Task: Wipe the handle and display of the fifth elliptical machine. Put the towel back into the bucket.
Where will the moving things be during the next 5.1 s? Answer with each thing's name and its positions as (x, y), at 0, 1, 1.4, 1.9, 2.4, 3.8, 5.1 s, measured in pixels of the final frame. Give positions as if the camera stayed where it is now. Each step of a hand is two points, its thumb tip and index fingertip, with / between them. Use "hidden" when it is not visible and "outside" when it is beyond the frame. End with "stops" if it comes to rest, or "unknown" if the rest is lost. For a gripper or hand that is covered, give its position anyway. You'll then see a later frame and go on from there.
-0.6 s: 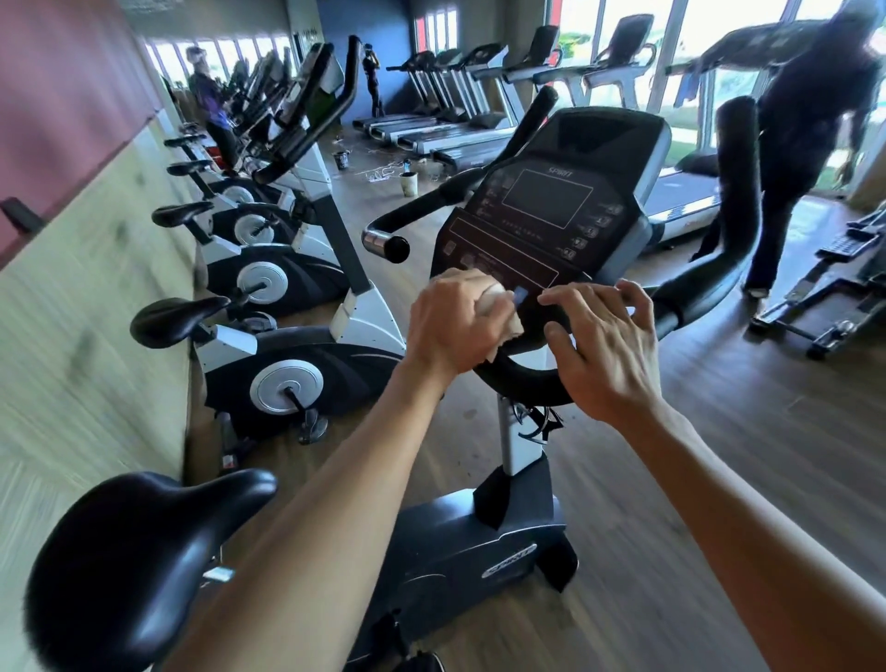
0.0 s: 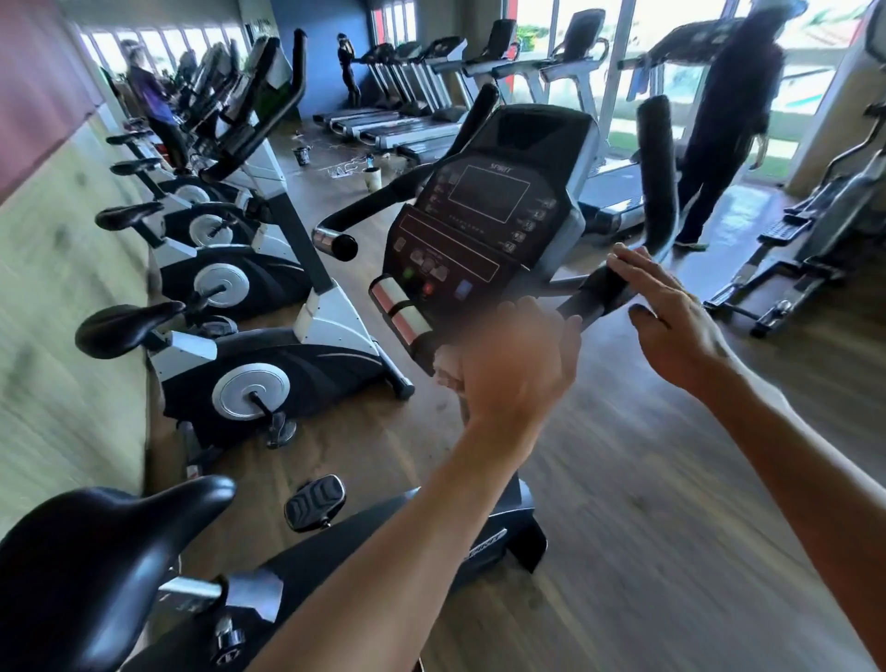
stained white towel: (451, 364) (764, 228) (723, 201) (615, 171) (555, 138) (434, 100) (387, 91)
left hand: (572, 318)/(520, 332) (843, 225)/(798, 233) (763, 186)/(733, 203) (636, 155)/(621, 168) (567, 126)/(559, 137) (438, 93)/(436, 100) (388, 83)/(387, 89)
right hand: (644, 314)/(614, 258) (876, 264)/(856, 251) (796, 213)/(780, 210) (659, 163)/(647, 168) (579, 134)/(574, 135) (448, 100)/(446, 100) (396, 88)/(394, 88)

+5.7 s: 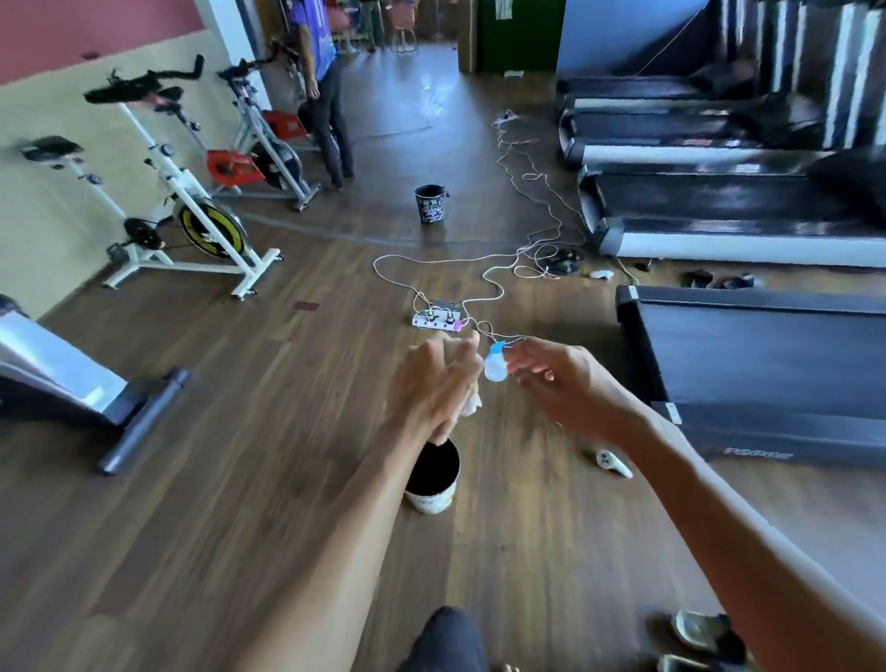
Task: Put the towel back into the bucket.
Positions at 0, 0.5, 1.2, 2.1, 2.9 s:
stained white towel: (458, 385) (416, 269) (442, 253) (477, 295) (458, 366)
left hand: (473, 333)/(464, 367) (406, 230)/(412, 249) (428, 259)/(431, 259) (450, 278)/(457, 283) (445, 382)/(447, 383)
right hand: (524, 377)/(510, 370) (427, 255)/(424, 254) (425, 232)/(425, 229) (442, 262)/(446, 280) (449, 346)/(448, 348)

